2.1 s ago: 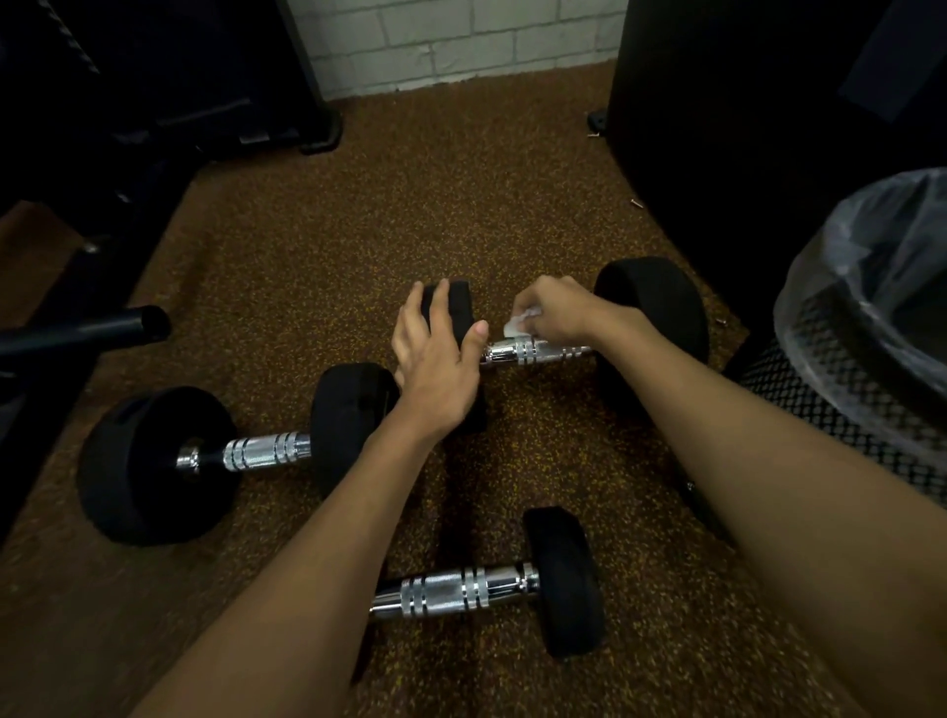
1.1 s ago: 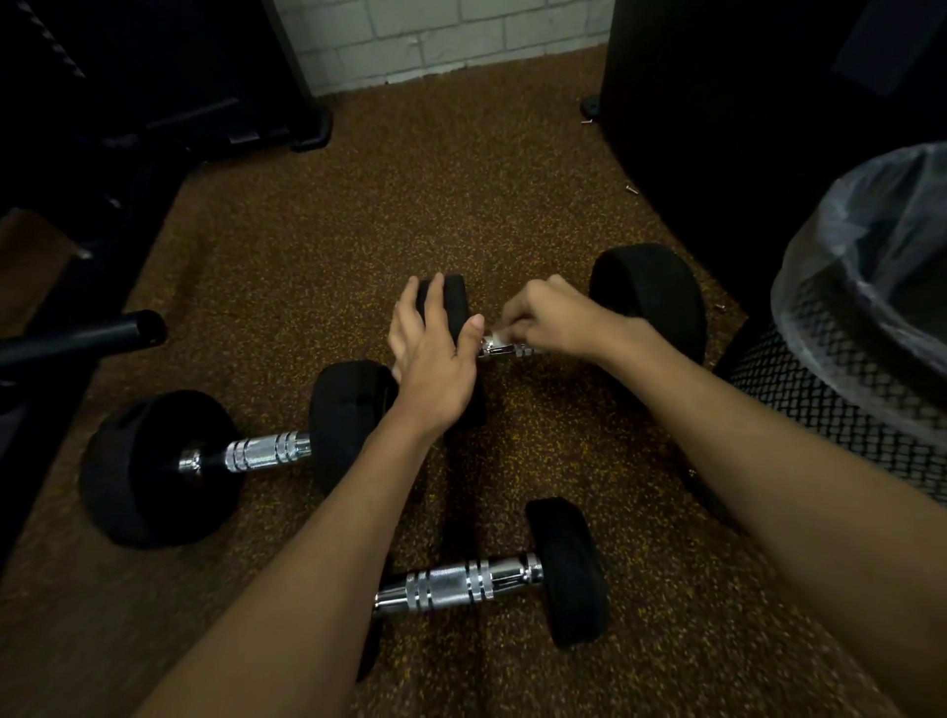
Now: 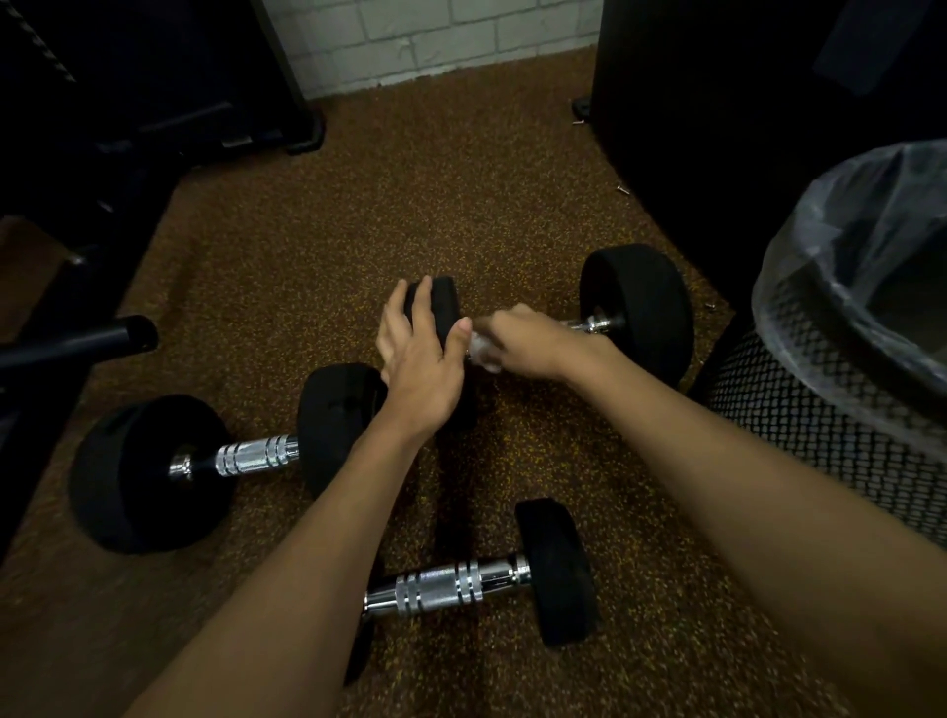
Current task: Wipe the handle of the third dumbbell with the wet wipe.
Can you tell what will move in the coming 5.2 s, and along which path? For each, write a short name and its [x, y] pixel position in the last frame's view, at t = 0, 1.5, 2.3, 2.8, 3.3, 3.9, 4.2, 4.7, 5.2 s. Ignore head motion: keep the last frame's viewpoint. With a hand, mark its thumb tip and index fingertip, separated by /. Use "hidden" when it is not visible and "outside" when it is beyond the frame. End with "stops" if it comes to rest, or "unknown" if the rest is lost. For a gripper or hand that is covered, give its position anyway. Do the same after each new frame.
white wet wipe: [481, 349] hidden [503, 400] [489, 353] [488, 360] [493, 353] [483, 359] [482, 341] [483, 336]
right hand: [477, 350]/[472, 346] [460, 322]/[482, 311] [520, 404]/[502, 390] [501, 376]/[486, 344] [499, 383]/[481, 356] [489, 355]/[492, 346] [489, 372]/[481, 356] [472, 349]/[473, 345] [487, 349]/[475, 345]

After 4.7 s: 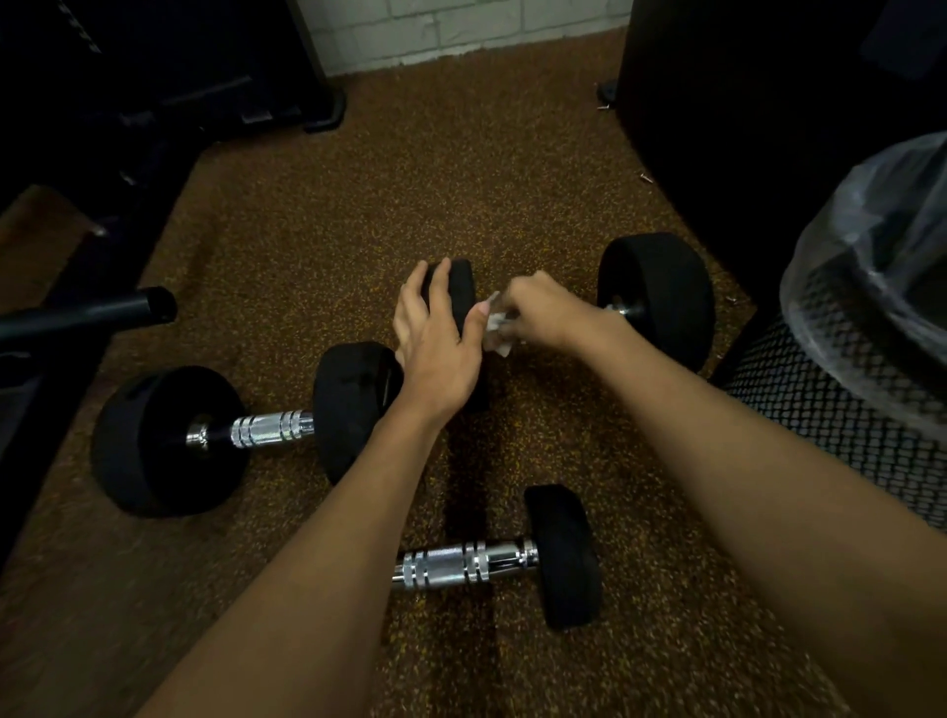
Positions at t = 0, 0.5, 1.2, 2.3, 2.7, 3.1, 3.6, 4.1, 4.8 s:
white wet wipe: [497, 326] [498, 321] [512, 301] [561, 272] [534, 255] [534, 291] [562, 304] [579, 310] hidden
left hand: [482, 297]/[446, 254] [481, 304]/[444, 259] [481, 303]/[445, 258] [543, 261]/[527, 260] [549, 266]/[543, 254] [530, 281]/[522, 270] [557, 301]/[555, 306] [579, 292]/[563, 309] [605, 298]/[599, 313]
right hand: [487, 333]/[488, 330] [502, 334]/[490, 330] [520, 299]/[521, 307] [564, 285]/[568, 271] [585, 269]/[575, 240] [644, 250]/[661, 232] [642, 256]/[660, 240] [644, 256]/[664, 238] [648, 258]/[668, 236]

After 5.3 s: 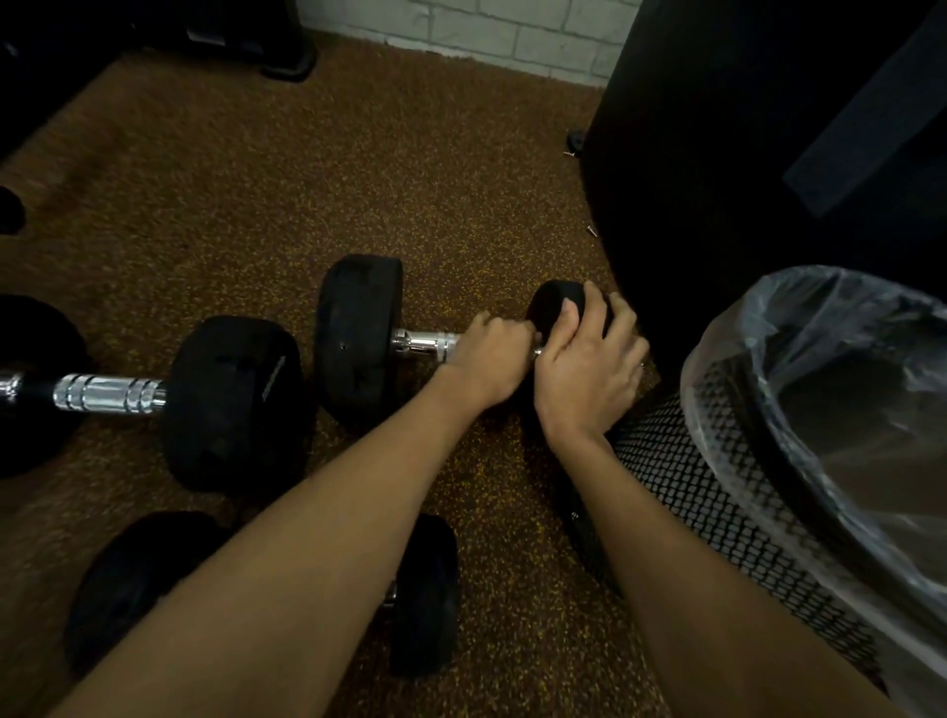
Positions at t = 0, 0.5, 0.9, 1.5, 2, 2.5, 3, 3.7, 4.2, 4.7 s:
white wet wipe: hidden hidden [515, 340] [518, 336] [523, 341] [527, 345] [509, 389] [493, 375] [503, 382] [470, 297]
left hand: [528, 339]/[526, 337] [519, 344]/[519, 333] [519, 338]/[505, 339] [516, 327]/[500, 337] [530, 325]/[508, 333] [500, 381]/[519, 352] [493, 376]/[520, 369] [471, 366]/[491, 352] [484, 390]/[503, 369] [458, 283]/[477, 287]

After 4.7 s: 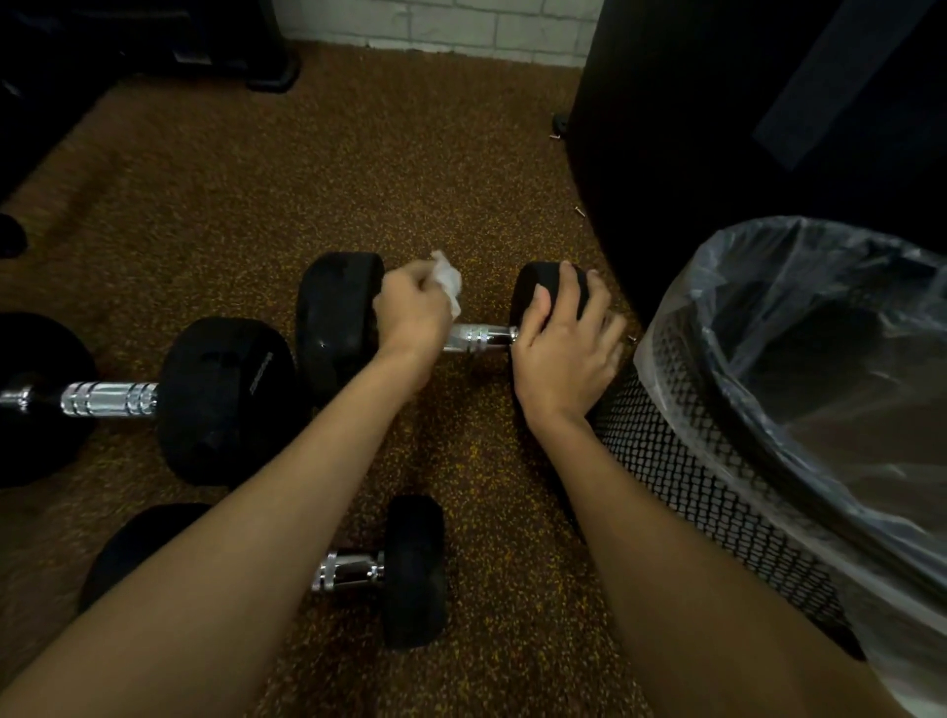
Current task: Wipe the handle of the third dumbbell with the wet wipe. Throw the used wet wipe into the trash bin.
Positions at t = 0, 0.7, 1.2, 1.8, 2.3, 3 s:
white wet wipe: [445, 281] [493, 333] [505, 333] [413, 318] [692, 8] [822, 452]
left hand: [432, 269]/[452, 272] [498, 314]/[483, 326] [474, 356]/[522, 322] [417, 330]/[430, 294] outside [800, 412]/[826, 427]
right hand: [547, 293]/[573, 271] [547, 292]/[572, 272] [545, 293]/[572, 273] [481, 322]/[525, 249] outside [849, 450]/[859, 454]

